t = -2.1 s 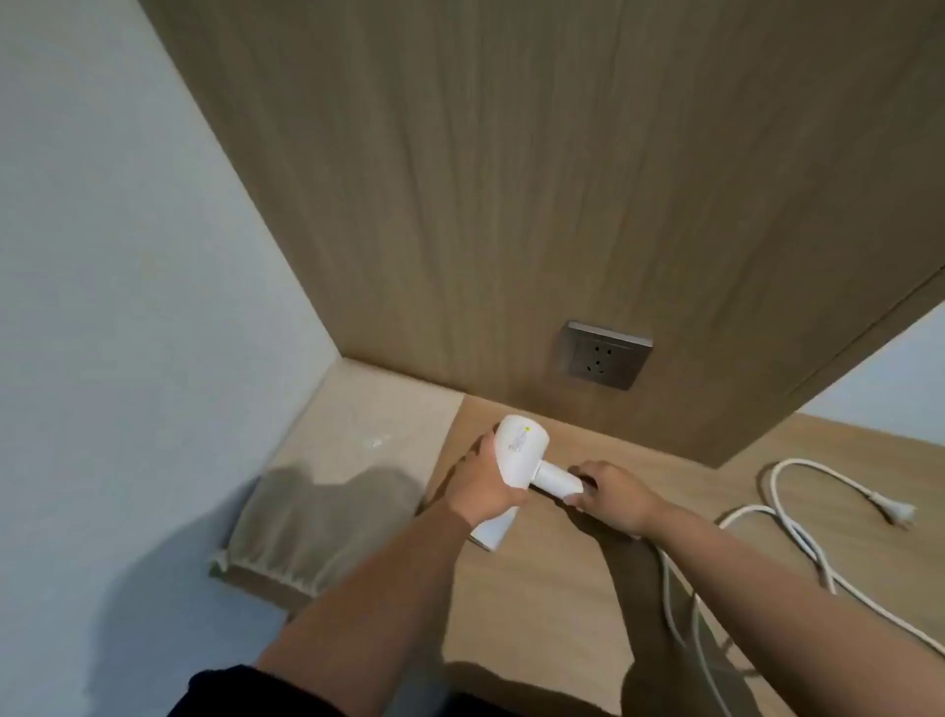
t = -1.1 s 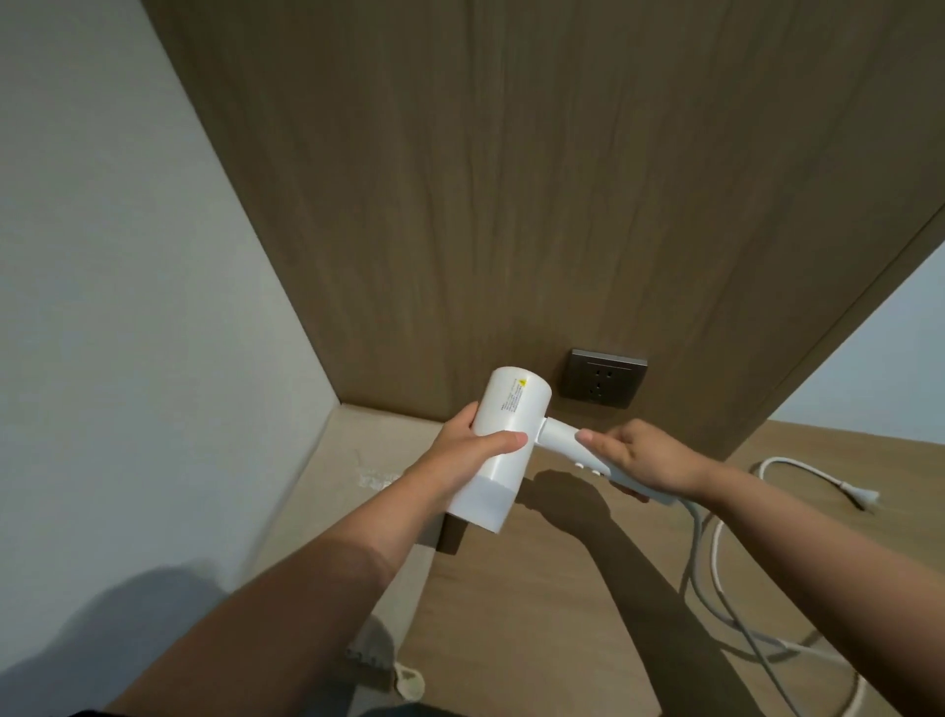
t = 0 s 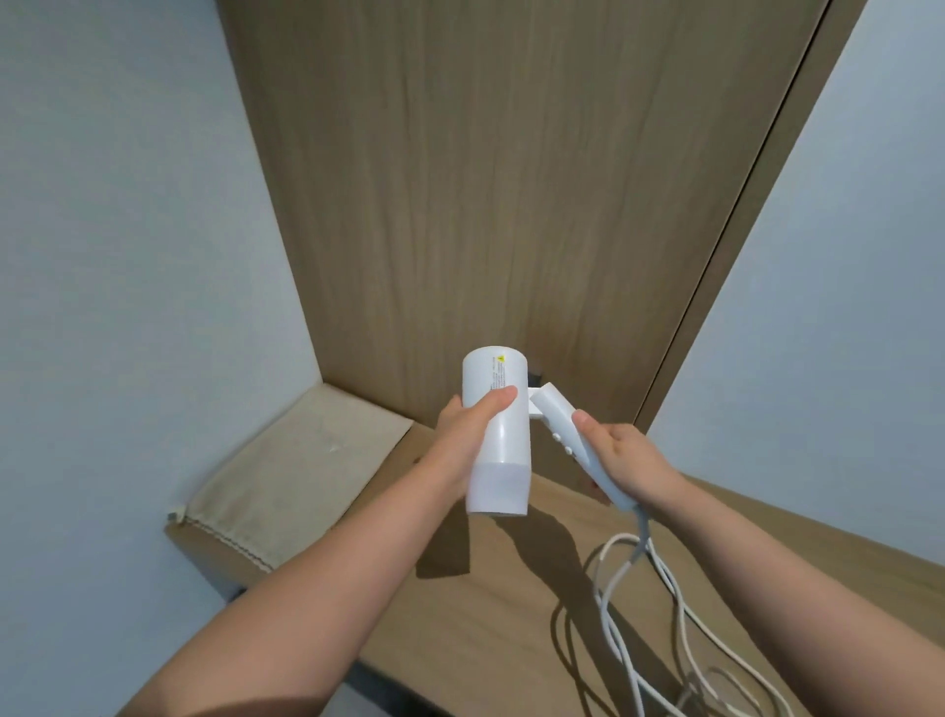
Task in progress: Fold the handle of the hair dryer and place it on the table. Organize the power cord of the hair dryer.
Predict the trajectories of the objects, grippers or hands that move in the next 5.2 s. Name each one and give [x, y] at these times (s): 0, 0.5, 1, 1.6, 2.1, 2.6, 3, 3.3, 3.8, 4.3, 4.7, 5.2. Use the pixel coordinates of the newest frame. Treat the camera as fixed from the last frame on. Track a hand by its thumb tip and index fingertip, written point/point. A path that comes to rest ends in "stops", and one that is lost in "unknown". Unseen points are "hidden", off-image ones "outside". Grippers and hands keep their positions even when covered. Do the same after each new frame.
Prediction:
white folding hair dryer: [505, 429] [523, 458] [476, 517] [484, 499] [495, 503] stops
white power cord with plug: [657, 606] [657, 606] [657, 606] [657, 606] [647, 646] [672, 661] [645, 657] [632, 656] [634, 635] [627, 636] [616, 597] [623, 615]
left hand: [516, 394]/[498, 398] [514, 415]/[496, 421] [484, 495]/[443, 501] [495, 516]/[480, 466] [597, 594]/[597, 566] [643, 521]/[643, 517] [628, 515]/[636, 534] [640, 539]/[648, 551] [597, 521]/[598, 535] [573, 505]/[583, 516] [599, 484]/[608, 489] [640, 506]/[642, 526]
right hand: [576, 411]/[575, 458] [561, 433]/[550, 464] [527, 567]/[520, 530] [645, 546]/[635, 531] [663, 606]/[673, 617] [679, 564]/[686, 584] [679, 511]/[659, 479] [642, 498]/[652, 504] [725, 456]/[698, 463] [693, 537]/[677, 545] [623, 517]/[633, 525] [643, 491]/[649, 509]

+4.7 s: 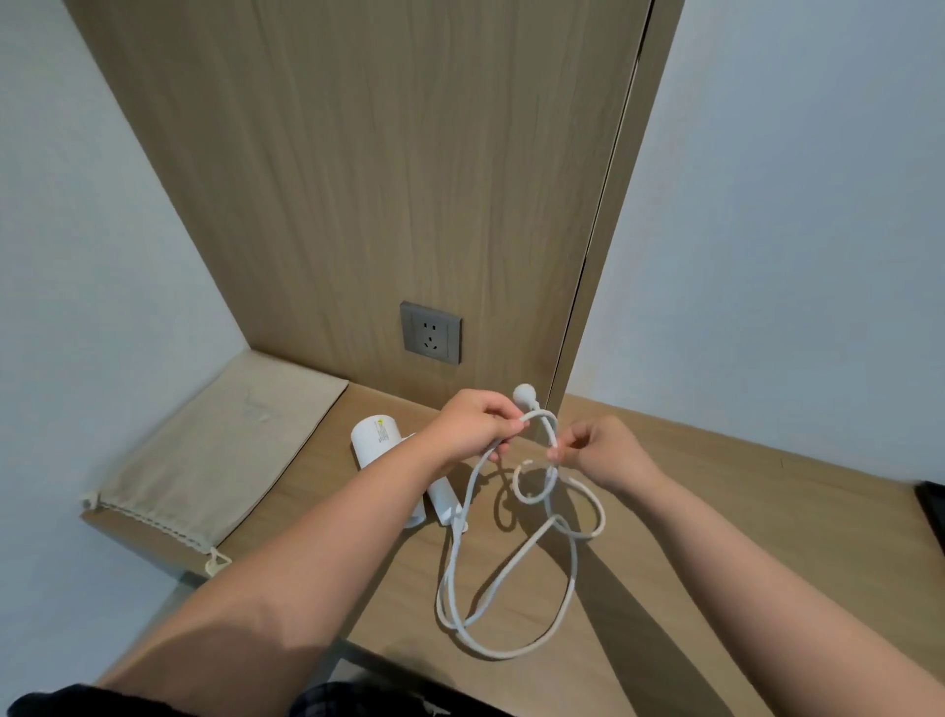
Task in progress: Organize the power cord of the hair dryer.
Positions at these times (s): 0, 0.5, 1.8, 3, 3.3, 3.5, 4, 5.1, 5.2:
white power cord with plug: [526, 532] [534, 549] [552, 540] [553, 525] [552, 522] [548, 512] [540, 504] [542, 498] [543, 495]
left hand: [517, 424]/[525, 428] [556, 441]/[560, 461] [507, 411]/[527, 423] [496, 420]/[511, 435] [567, 453]/[560, 466] [505, 394]/[507, 413] [531, 431]/[538, 455] [489, 445]/[490, 458] [495, 443]/[497, 458]
right hand: [544, 454]/[551, 461] [563, 427]/[569, 444] [579, 567]/[565, 544] [609, 497]/[619, 512] [582, 476]/[581, 493] [611, 484]/[611, 508] [603, 459]/[598, 485] [702, 395]/[710, 423] [699, 429]/[704, 446]

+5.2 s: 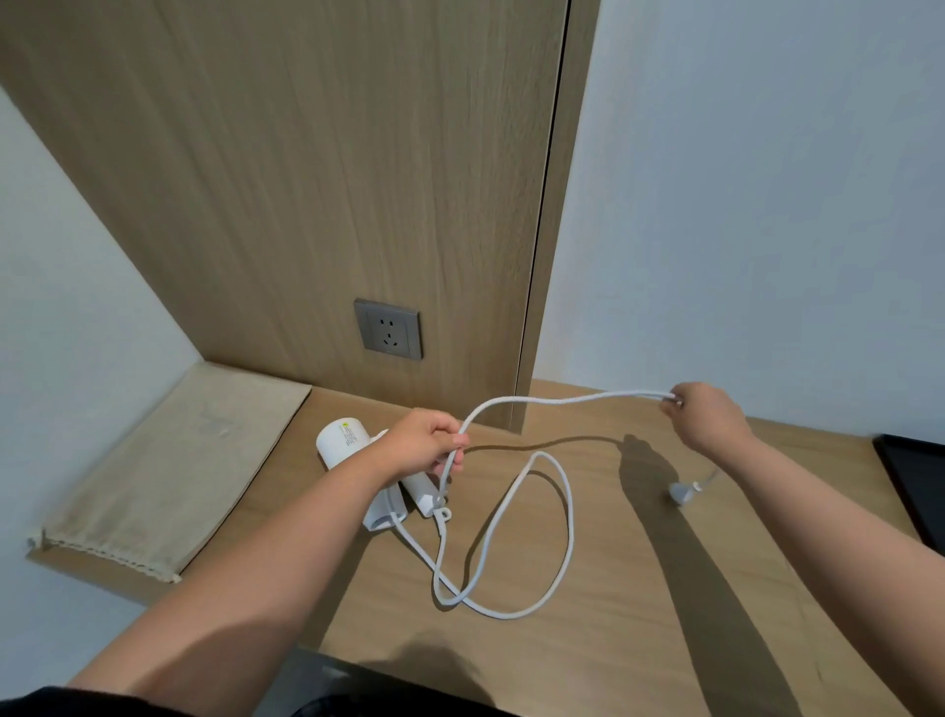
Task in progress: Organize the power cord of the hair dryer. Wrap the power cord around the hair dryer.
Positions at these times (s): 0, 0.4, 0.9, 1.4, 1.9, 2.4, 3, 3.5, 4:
white folding hair dryer: [362, 466] [362, 466] [362, 466] [362, 466] [362, 466] [362, 466] [364, 460] [341, 446] [337, 407]
white power cord with plug: [517, 485] [520, 489] [523, 468] [533, 478] [580, 523] [588, 531] [600, 484] [588, 490] [588, 490]
left hand: [463, 438]/[465, 453] [508, 406]/[517, 420] [445, 418]/[445, 442] [537, 382]/[543, 403] [527, 447]/[545, 485] [511, 427]/[524, 437] [369, 460]/[407, 434] [343, 482]/[405, 434] [387, 483]/[414, 406]
right hand: [666, 404]/[672, 420] [547, 399]/[554, 418] [663, 383]/[660, 402] [561, 405]/[551, 377] [641, 411]/[647, 435] [622, 446]/[595, 423] [561, 425]/[538, 407] [437, 496]/[455, 491] [451, 428]/[458, 433]

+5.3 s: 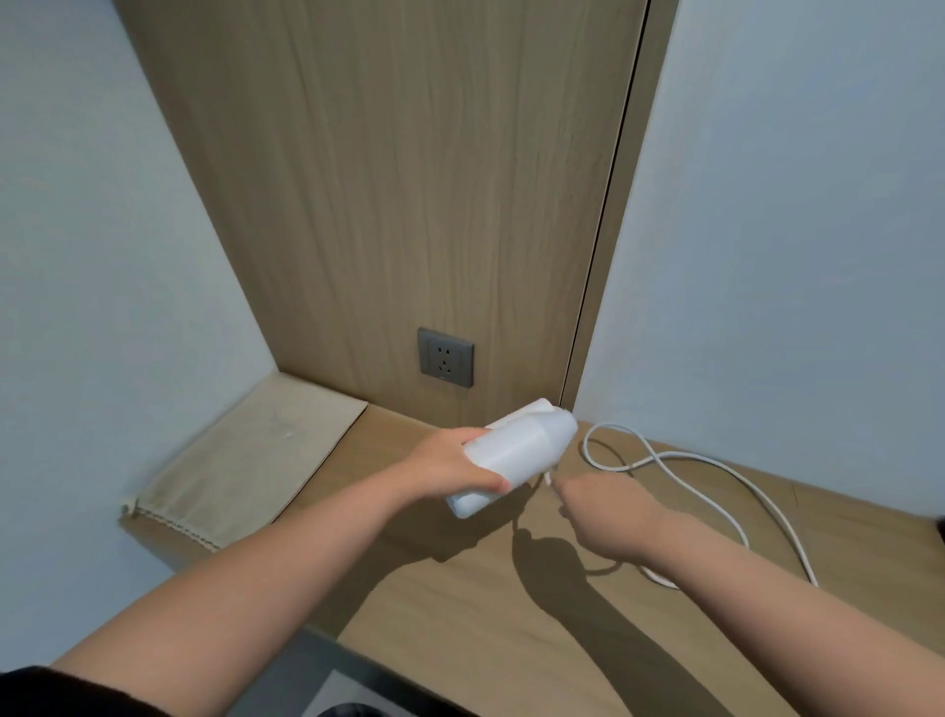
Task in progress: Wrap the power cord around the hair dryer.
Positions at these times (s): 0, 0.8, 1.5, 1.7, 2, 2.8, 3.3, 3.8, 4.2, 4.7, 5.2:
white folding hair dryer: [509, 455] [553, 476] [578, 452] [573, 438] [547, 398] [543, 409] [536, 424] [529, 453] [539, 473] [561, 493] [566, 487]
white power cord with plug: [687, 488] [670, 508] [677, 487] [679, 481] [651, 476] [619, 510] [629, 490] [607, 502] [617, 527] [639, 518] [640, 517]
left hand: [510, 479]/[498, 436] [512, 498]/[540, 427] [512, 491]/[554, 421] [534, 489]/[552, 402] [532, 461]/[526, 375] [533, 466]/[515, 367] [525, 466]/[507, 386] [504, 483]/[521, 406] [495, 485]/[541, 417] [499, 511]/[561, 441] [504, 509]/[553, 448]
right hand: [573, 504]/[569, 504] [553, 424]/[567, 441] [564, 391]/[576, 393] [593, 401]/[588, 400] [603, 423]/[596, 433] [578, 431]/[565, 428] [582, 439]/[562, 474] [576, 510]/[587, 517] [571, 461]/[592, 461] [575, 449]/[590, 439] [556, 428]/[558, 427]

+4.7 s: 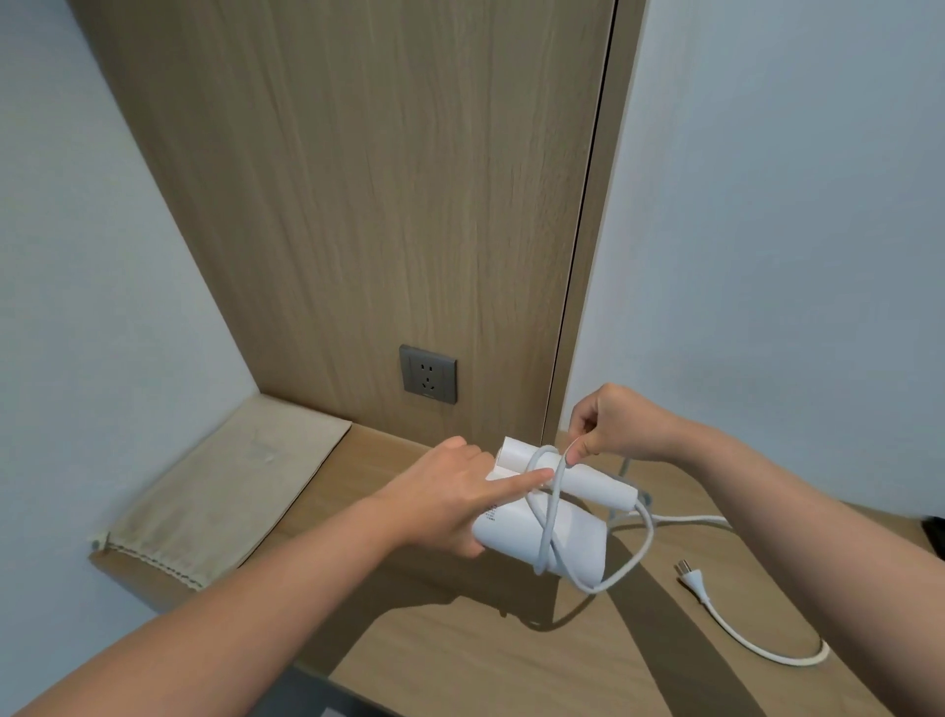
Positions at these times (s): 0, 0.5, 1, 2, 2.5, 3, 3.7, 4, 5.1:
white folding hair dryer: [543, 514] [546, 511] [560, 496] [524, 464] [520, 470] [536, 495] [561, 517] [554, 517] [548, 506]
white power cord with plug: [628, 532] [630, 531] [633, 533] [572, 500] [575, 509] [579, 488] [589, 518] [579, 519] [563, 508]
left hand: [484, 532]/[545, 458] [490, 530]/[537, 465] [521, 552]/[536, 455] [516, 510]/[495, 426] [495, 493]/[520, 413] [491, 503]/[545, 436] [503, 538]/[563, 464] [497, 536]/[550, 466] [506, 544]/[533, 448]
right hand: [560, 465]/[574, 454] [540, 444]/[542, 443] [587, 451]/[578, 447] [570, 506]/[594, 532] [579, 508]/[599, 514] [581, 441]/[602, 448] [548, 434]/[575, 442] [571, 434]/[587, 456] [553, 429]/[549, 426]

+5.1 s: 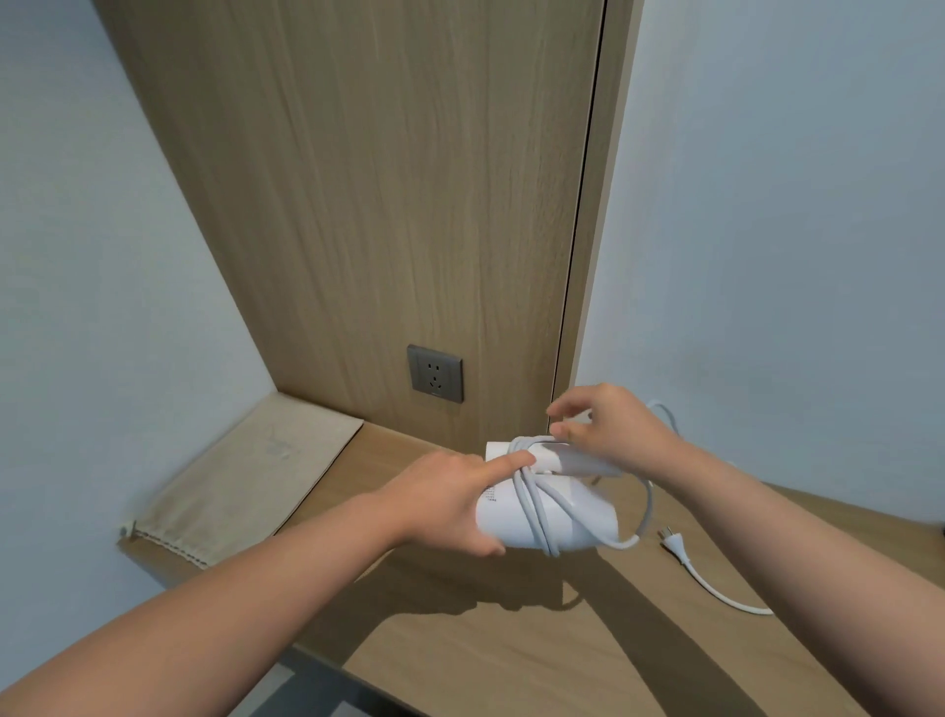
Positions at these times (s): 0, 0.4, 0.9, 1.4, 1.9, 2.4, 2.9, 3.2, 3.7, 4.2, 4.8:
white folding hair dryer: [546, 500] [528, 483] [525, 480] [503, 451] [501, 412] [502, 437] [509, 457] [517, 475] [531, 508] [545, 504] [549, 503]
white power cord with plug: [561, 503] [626, 478] [617, 470] [535, 445] [533, 417] [532, 435] [529, 454] [525, 480] [534, 507] [543, 498] [543, 496]
left hand: [505, 536]/[532, 443] [525, 519]/[534, 431] [520, 517]/[532, 433] [484, 466]/[502, 431] [480, 422]/[496, 435] [481, 440]/[491, 457] [501, 469]/[500, 434] [506, 511]/[505, 435] [493, 515]/[534, 448] [507, 518]/[546, 431] [493, 528]/[539, 455]
right hand: [552, 425]/[549, 422] [535, 482]/[546, 483] [531, 484]/[536, 491] [642, 469]/[605, 427] [557, 463]/[569, 480] [556, 465]/[577, 478] [552, 481]/[579, 503] [547, 505]/[560, 519] [548, 473]/[598, 457] [560, 426]/[567, 432] [574, 434]/[578, 455]

